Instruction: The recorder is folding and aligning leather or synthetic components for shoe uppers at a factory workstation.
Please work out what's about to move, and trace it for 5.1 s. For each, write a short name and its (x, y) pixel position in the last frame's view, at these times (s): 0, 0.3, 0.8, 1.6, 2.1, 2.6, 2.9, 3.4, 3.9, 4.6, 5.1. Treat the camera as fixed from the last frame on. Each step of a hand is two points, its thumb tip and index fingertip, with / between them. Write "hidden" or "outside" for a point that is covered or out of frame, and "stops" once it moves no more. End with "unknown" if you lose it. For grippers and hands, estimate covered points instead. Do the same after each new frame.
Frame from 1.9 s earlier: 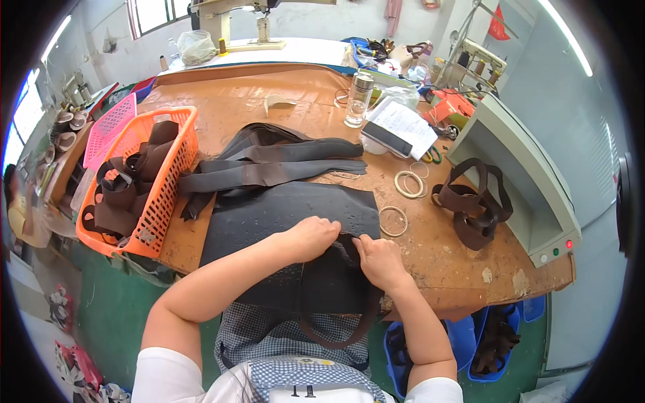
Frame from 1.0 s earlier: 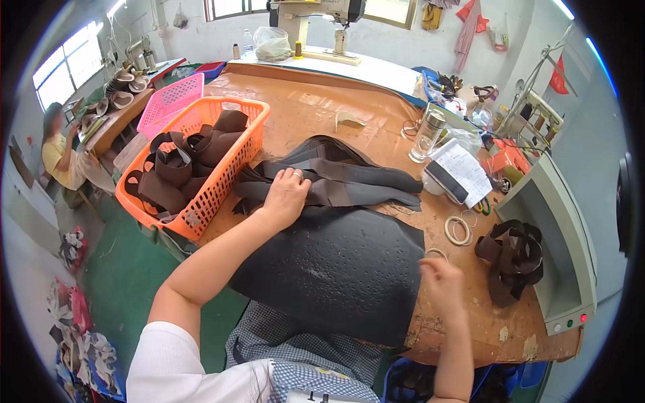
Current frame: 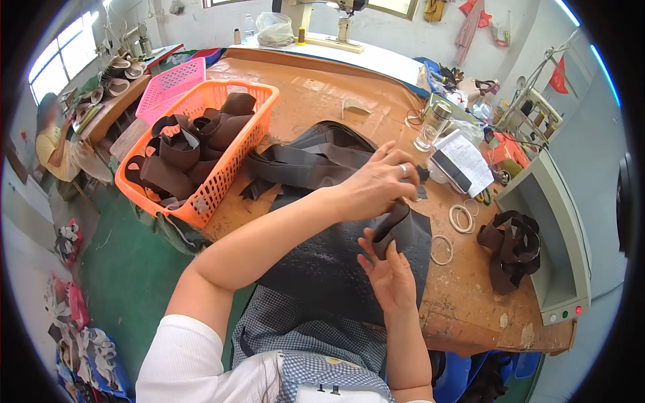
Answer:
gray lining strip with brown center: (393, 227) (388, 237) (360, 248) (356, 255) (374, 262) (403, 288) (404, 291) (352, 264) (361, 266) (377, 270) (376, 276)
curved brown leather strip: hidden hidden hidden (179, 140) (190, 114) (252, 90) (330, 156) (364, 276) (367, 280) (302, 228) (316, 241)
left hand: (393, 202)/(411, 197) (355, 239)/(354, 223) (345, 262)/(338, 267) (338, 257)/(335, 268) (179, 104)/(177, 103) (214, 58)/(223, 61) (305, 132)/(312, 128) (337, 307)/(347, 295) (340, 297)/(352, 284) (268, 256)/(281, 250) (273, 278)/(281, 258)
right hand: (395, 237)/(379, 233) (390, 246)/(376, 249) (347, 271)/(348, 260) (346, 273)/(351, 260) (361, 279)/(365, 268) (382, 309)/(383, 296) (383, 308)/(382, 280) (346, 275)/(344, 268) (365, 287)/(361, 276) (376, 285)/(377, 276) (372, 290)/(374, 281)

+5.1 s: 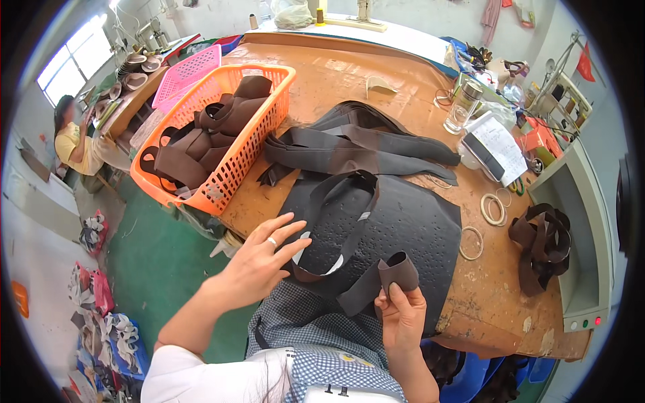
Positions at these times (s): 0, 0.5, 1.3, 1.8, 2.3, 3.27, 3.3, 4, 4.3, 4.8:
gray lining strip with brown center: (395, 275) (389, 275) (419, 266) (373, 257) (372, 256) (374, 254) (374, 254) (373, 253) (372, 257) (374, 262)
curved brown leather strip: (333, 232) (341, 236) (393, 262) (378, 269) (378, 270) (378, 269) (378, 269) (377, 269) (383, 269) (384, 275)
left hand: (287, 270)/(296, 250) (316, 256)/(318, 249) (349, 285)/(356, 269) (358, 281)/(363, 262) (357, 279)/(362, 263) (357, 278)/(362, 264) (357, 278)/(362, 264) (356, 279)/(358, 266) (352, 285)/(351, 275) (348, 291)/(347, 281)
right hand: (392, 287)/(395, 278) (385, 287)/(385, 279) (400, 266)/(403, 252) (378, 277)/(374, 263) (380, 284)/(375, 273) (376, 284)/(376, 272) (376, 284)/(376, 272) (375, 285)/(376, 273) (379, 281)/(388, 264) (381, 288)/(391, 260)

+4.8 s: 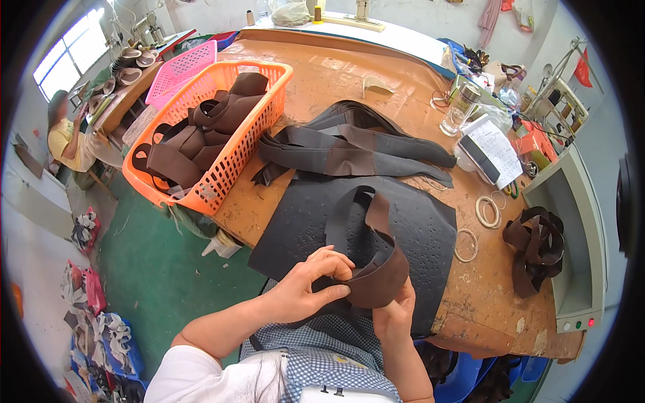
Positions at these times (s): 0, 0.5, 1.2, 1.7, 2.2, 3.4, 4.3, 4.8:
gray lining strip with brown center: (371, 265) (370, 262) (374, 261) (385, 260) (383, 261) (379, 264) (386, 262) (387, 259)
left hand: (345, 294)/(344, 284) (348, 299)/(351, 285) (352, 293)/(354, 280) (347, 293)/(351, 280) (344, 290)/(349, 281) (350, 291)/(352, 278) (356, 284)/(355, 280) (355, 290)/(352, 282)
right hand: (378, 291)/(387, 262) (388, 283)/(389, 266) (378, 280)/(388, 265) (387, 274)/(387, 266) (386, 278)/(385, 268) (366, 281)/(367, 274) (376, 277)/(383, 270) (375, 279)/(382, 269)

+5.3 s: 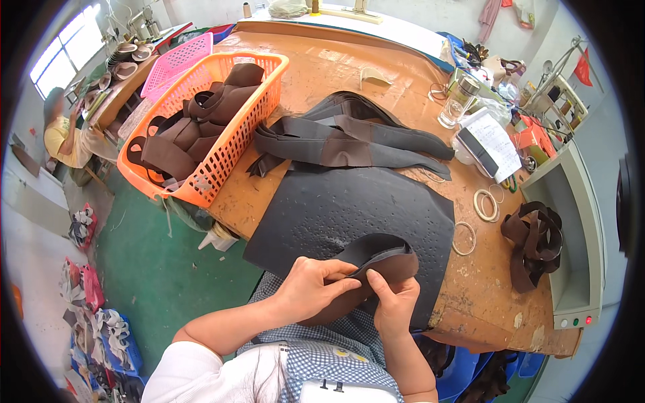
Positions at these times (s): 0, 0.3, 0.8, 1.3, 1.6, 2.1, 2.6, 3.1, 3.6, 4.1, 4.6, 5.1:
gray lining strip with brown center: (382, 253) (382, 252) (378, 258) (370, 263) (371, 264) (362, 297) (356, 300) (384, 293) (333, 216) (339, 231) (355, 236) (337, 213)
curved brown leather strip: (373, 273) (372, 273) (368, 275) (367, 277) (367, 278) (365, 277) (365, 274) (373, 244) (350, 209) (373, 231) (376, 258) (344, 249)
left hand: (354, 284)/(354, 269) (352, 281)/(350, 277) (350, 279)/(350, 273) (351, 280)/(352, 274) (351, 281)/(352, 276) (354, 280)/(355, 272) (355, 278)/(356, 275) (349, 284)/(346, 275) (328, 267)/(333, 260) (320, 267)/(317, 251) (341, 262)/(352, 255) (340, 262)/(341, 252)
right hand: (373, 273)/(377, 264) (375, 272)/(381, 262) (369, 275)/(375, 263) (374, 275)/(381, 263) (376, 275)/(381, 262) (377, 273)/(384, 268) (370, 274)/(382, 265) (420, 174)/(430, 163) (406, 199)/(409, 176) (364, 305)/(376, 273) (363, 296)/(369, 286) (349, 298)/(357, 282)

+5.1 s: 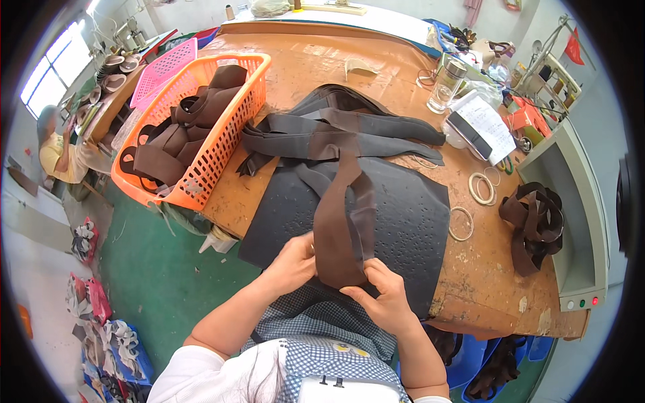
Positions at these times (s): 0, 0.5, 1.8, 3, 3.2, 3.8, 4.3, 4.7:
gray lining strip with brown center: (328, 207) (334, 221) (315, 234) (320, 228) (328, 239) (329, 231) (334, 244) (332, 247)
curved brown leather strip: (337, 242) (321, 246) (299, 242) (311, 245) (314, 243) (316, 240) (323, 245) (320, 246)
left hand: (333, 255)/(335, 245) (318, 260)/(329, 249) (321, 281)/(324, 266) (319, 263)/(321, 250) (327, 274)/(329, 261) (322, 261)/(323, 247) (326, 267)/(327, 254) (314, 253)/(315, 246)
right hand: (344, 291)/(352, 274) (334, 292)/(343, 282) (320, 298)/(329, 288) (335, 287)/(342, 285) (337, 277)/(338, 274) (338, 281)/(335, 277) (341, 279)/(339, 280) (340, 282)/(341, 282)

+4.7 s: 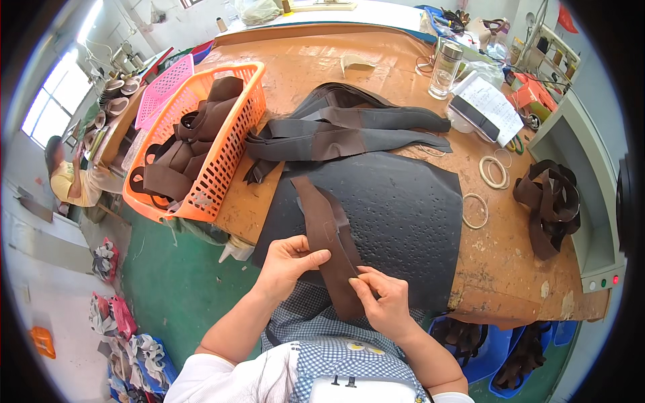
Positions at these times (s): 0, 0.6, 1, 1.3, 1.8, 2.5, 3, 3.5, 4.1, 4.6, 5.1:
gray lining strip with brown center: (343, 247) (337, 262) (345, 254) (345, 254) (344, 261) (334, 259) (335, 253) (336, 223) (335, 236) (335, 231) (328, 236)
curved brown leather strip: (331, 247) (333, 254) (333, 256) (332, 256) (336, 261) (327, 265) (325, 258) (313, 209) (319, 218) (317, 213) (309, 215)
left hand: (325, 254)/(326, 247) (338, 270)/(338, 264) (327, 254)/(323, 254) (326, 256)/(324, 252) (337, 275)/(333, 268) (324, 262)/(323, 250) (331, 266)/(327, 249) (315, 227)/(317, 202) (320, 240)/(318, 224) (318, 240)/(318, 220) (311, 245)/(312, 222)
right hand: (353, 282)/(354, 281) (352, 277)/(350, 274) (349, 283)/(350, 278) (346, 282)/(350, 280) (348, 270)/(350, 268) (338, 287)/(343, 286) (339, 276)/(343, 274) (357, 245)/(362, 238) (346, 257)/(345, 252) (343, 247)/(341, 244) (333, 254)/(330, 249)

